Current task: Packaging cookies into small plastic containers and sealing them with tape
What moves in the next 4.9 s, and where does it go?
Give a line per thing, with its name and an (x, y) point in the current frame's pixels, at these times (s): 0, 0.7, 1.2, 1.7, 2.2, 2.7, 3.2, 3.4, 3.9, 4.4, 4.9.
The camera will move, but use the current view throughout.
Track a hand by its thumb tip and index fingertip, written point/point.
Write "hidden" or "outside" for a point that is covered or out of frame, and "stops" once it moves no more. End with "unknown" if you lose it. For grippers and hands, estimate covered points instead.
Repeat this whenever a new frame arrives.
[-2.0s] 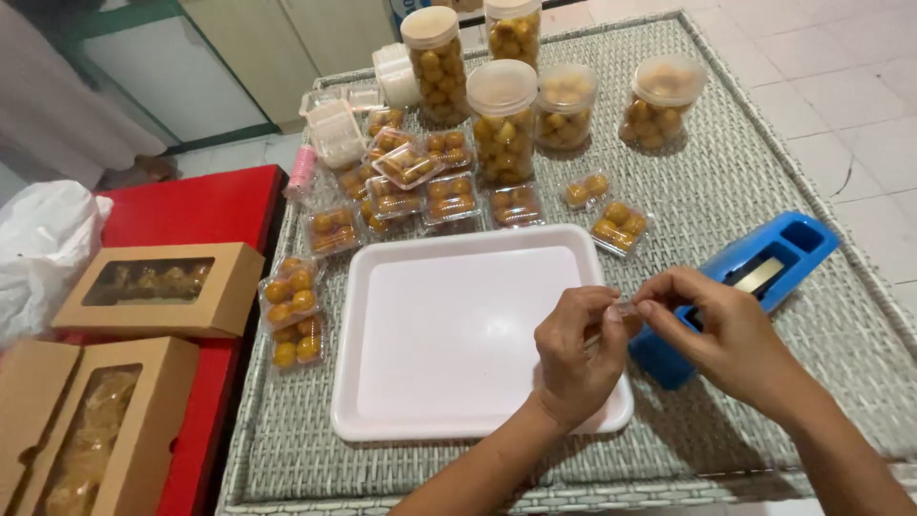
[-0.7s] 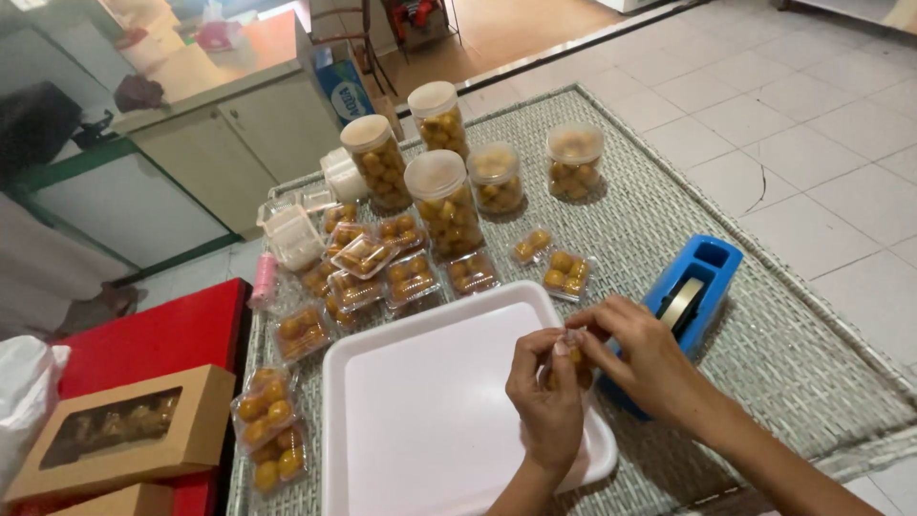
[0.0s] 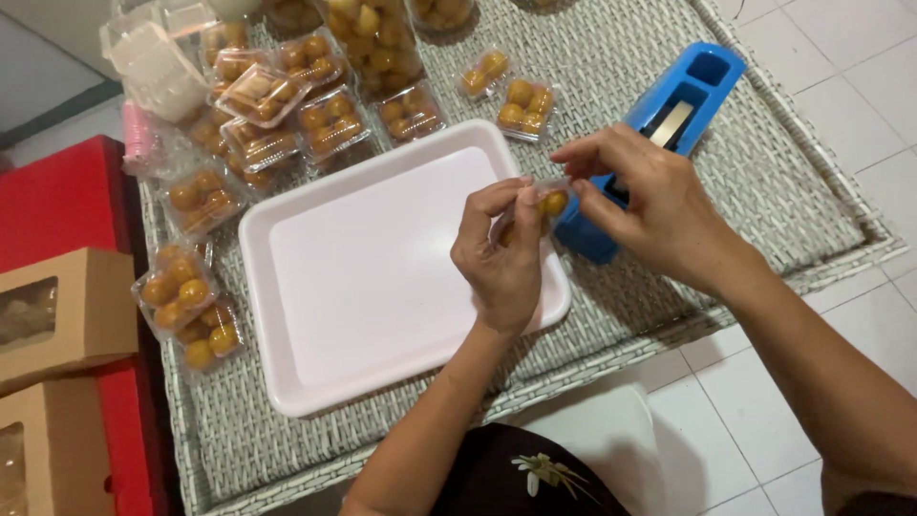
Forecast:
small clear plastic container of four cookies: (533, 212) (554, 212) (533, 208) (518, 208) (525, 215) (517, 222) (506, 235) (499, 235) (523, 222) (522, 224) (521, 231)
left hand: (524, 198)/(526, 194) (528, 196)/(534, 201) (504, 189)/(503, 195) (495, 192)/(494, 196) (496, 198)/(497, 203) (489, 207)/(496, 212) (494, 214)/(497, 218) (506, 211)/(499, 205) (496, 201)/(495, 207) (490, 204)/(490, 211) (493, 213)/(494, 220)
right hand: (577, 185)/(559, 161) (603, 184)/(592, 177) (584, 172)/(591, 176) (579, 178)/(577, 167) (572, 177)/(572, 185) (542, 187)/(536, 165) (505, 216)/(524, 212) (506, 214)/(523, 214) (581, 191)/(582, 187) (565, 191)/(574, 193) (532, 205)/(546, 213)

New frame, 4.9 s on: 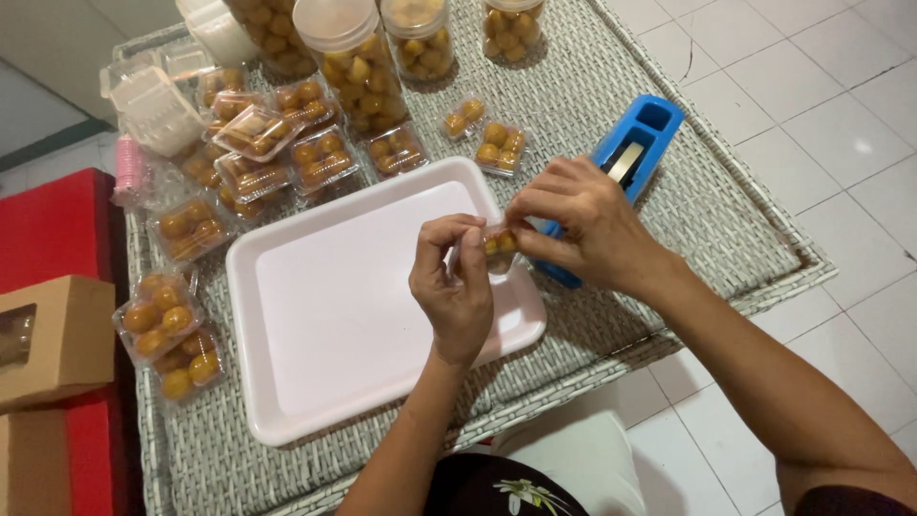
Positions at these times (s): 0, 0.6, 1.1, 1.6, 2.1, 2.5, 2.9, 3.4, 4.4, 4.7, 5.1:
small clear plastic container of four cookies: (494, 245) (508, 253) (520, 264) (544, 285) (552, 297) (547, 291) (548, 291) (547, 291) (456, 283) (426, 290) (400, 305)
left hand: (470, 228)/(471, 235) (502, 238)/(507, 239) (515, 249)/(519, 251) (544, 262)/(547, 263) (537, 267)/(542, 275) (526, 269)/(539, 277) (525, 265)/(535, 272) (524, 256)/(528, 263) (443, 255)/(454, 261) (406, 263)/(417, 271) (378, 280)/(391, 284)
right hand: (504, 223)/(517, 230) (549, 214)/(543, 207) (554, 219)/(557, 230) (583, 235)/(589, 238) (582, 233)/(593, 234) (577, 237)/(596, 233) (575, 236)/(579, 230) (573, 236)/(580, 230) (587, 230)/(588, 221) (580, 229)/(584, 225) (571, 253)/(568, 254)

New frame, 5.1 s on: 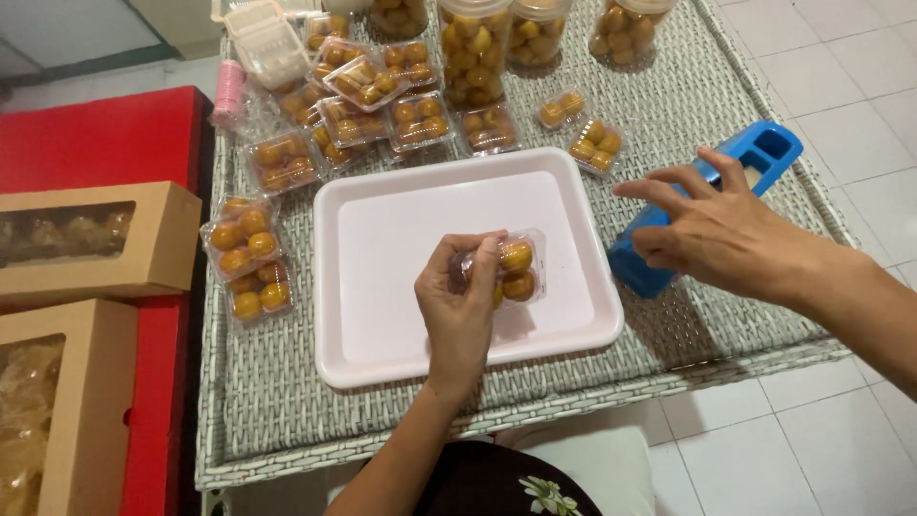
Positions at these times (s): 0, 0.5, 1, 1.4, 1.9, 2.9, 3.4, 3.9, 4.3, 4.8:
small clear plastic container of four cookies: (506, 271) (475, 292) (448, 297) (389, 299) (350, 324) (360, 353) (388, 369) (377, 401) (374, 426) (369, 240)
left hand: (492, 242)/(500, 249) (481, 276)/(483, 277) (443, 284)/(451, 286) (357, 276)/(372, 276) (330, 294)/(348, 292) (355, 324)/(374, 313) (351, 333)/(377, 314) (331, 350)/(359, 344) (351, 368)/(362, 359) (255, 306)/(240, 296)
right hand: (658, 259)/(653, 260) (523, 263)/(523, 246) (493, 265)/(496, 260) (478, 247)/(474, 252) (403, 251)/(399, 244) (420, 313)/(421, 303) (443, 314)/(460, 325) (441, 337)/(446, 350) (386, 383)/(371, 363) (381, 238)/(381, 201)

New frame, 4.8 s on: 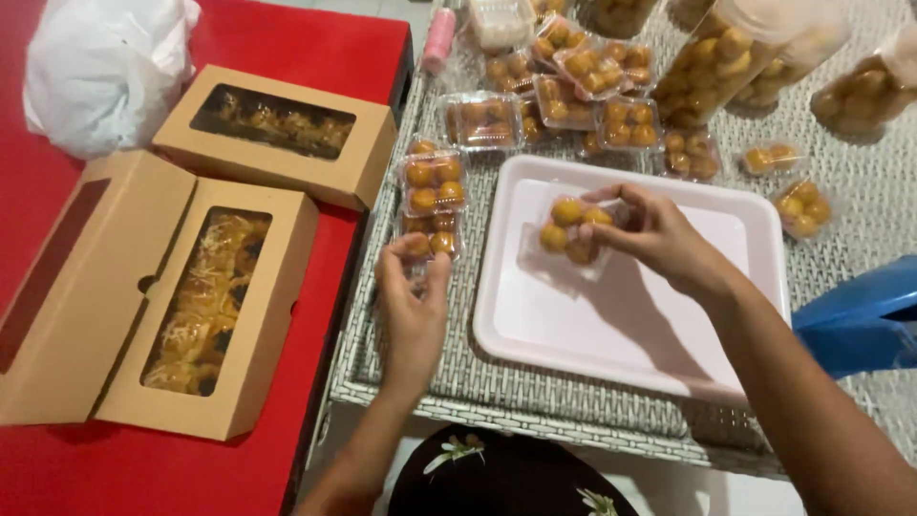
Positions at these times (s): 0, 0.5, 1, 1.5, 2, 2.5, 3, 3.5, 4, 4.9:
small clear plastic container of four cookies: (575, 232) (547, 205) (550, 206) (550, 206) (559, 215) (577, 240) (553, 214) (545, 209) stops
small clear plastic container of four cookies: (433, 183) (436, 177) (449, 183) (574, 266) (682, 246) (672, 242) (633, 229) (605, 222) (612, 216) (613, 208)
left hand: (448, 259)/(426, 244) (435, 175)/(401, 202) (447, 180)/(417, 183) (570, 244)/(565, 242) (537, 257)/(573, 202) (581, 292)/(583, 226) (532, 256)/(554, 215) (521, 251)/(540, 212) (521, 252)/(537, 215) (500, 178)/(494, 74)
right hand: (578, 233)/(580, 196) (557, 214)/(579, 189) (578, 199)/(590, 165) (585, 276)/(574, 221) (706, 250)/(721, 227) (695, 241)/(700, 220) (657, 225)/(675, 209) (647, 238)/(646, 216) (646, 243)/(654, 223) (660, 234)/(662, 205)

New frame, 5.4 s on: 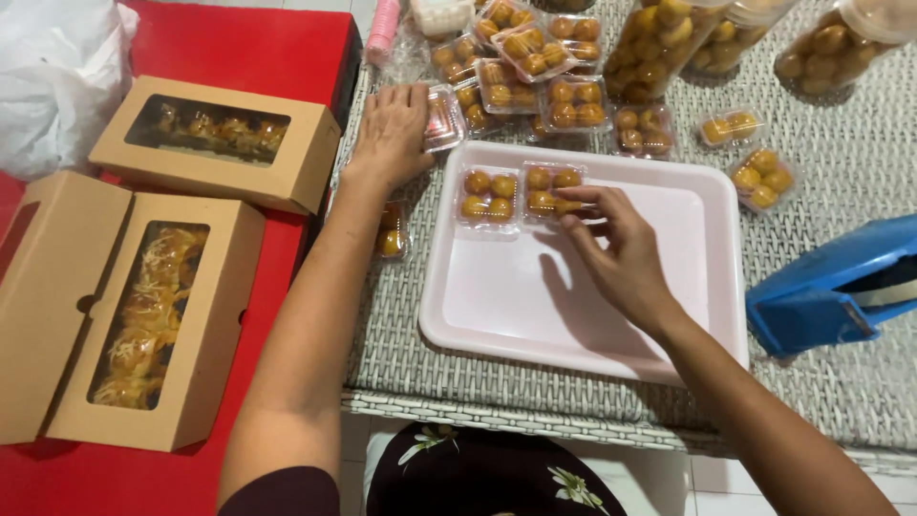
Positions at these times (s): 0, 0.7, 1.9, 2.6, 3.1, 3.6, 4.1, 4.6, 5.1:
small clear plastic container of four cookies: (434, 119) (562, 222) (574, 305) (638, 245) (626, 212) (621, 200) stops
small clear plastic container of four cookies: (533, 52) (533, 52) (533, 52) (533, 52) (533, 52) (537, 57) (548, 41) (609, 227) (621, 269)
left hand: (424, 157)/(424, 105) (567, 282)/(554, 172) (555, 259)/(564, 250) (556, 246)/(534, 251) (543, 253)/(570, 212) (550, 29)/(477, 47) (567, 63)/(528, 35) (635, 254)/(599, 192) (607, 228)/(594, 223)
right hand: (564, 220)/(560, 198) (596, 212)/(592, 213) (615, 278)/(608, 281) (683, 242)/(676, 241) (658, 230)/(655, 221) (679, 245)/(680, 215) (671, 233)/(665, 212) (664, 236)/(659, 225) (670, 263)/(665, 262)

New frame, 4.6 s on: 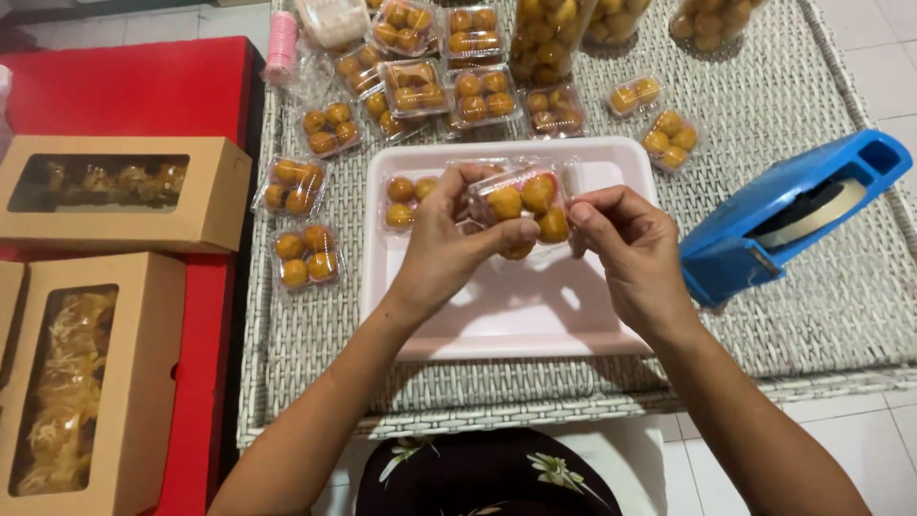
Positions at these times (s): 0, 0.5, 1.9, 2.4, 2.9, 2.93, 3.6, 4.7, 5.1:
small clear plastic container of four cookies: (521, 211) (544, 252) (616, 192) (610, 198) (611, 189) (610, 190) (602, 175) stops
small clear plastic container of four cookies: (292, 188) (292, 188) (292, 188) (292, 188) (292, 188) (292, 188) hidden (394, 206) (430, 254)
left hand: (545, 235)/(506, 179) (520, 212)/(510, 209) (570, 221)/(572, 183) (570, 221)/(573, 177) (513, 228)/(507, 164) (509, 231)/(504, 167) (373, 181)/(318, 126) (423, 243)/(377, 155) (451, 272)/(403, 196)
right hand: (579, 210)/(574, 201) (591, 235)/(587, 234) (643, 195)/(662, 196) (620, 237)/(632, 215) (607, 227)/(616, 184) (610, 224)/(616, 184) (607, 222)/(609, 178) (461, 197)/(445, 190) (461, 224)/(463, 234)

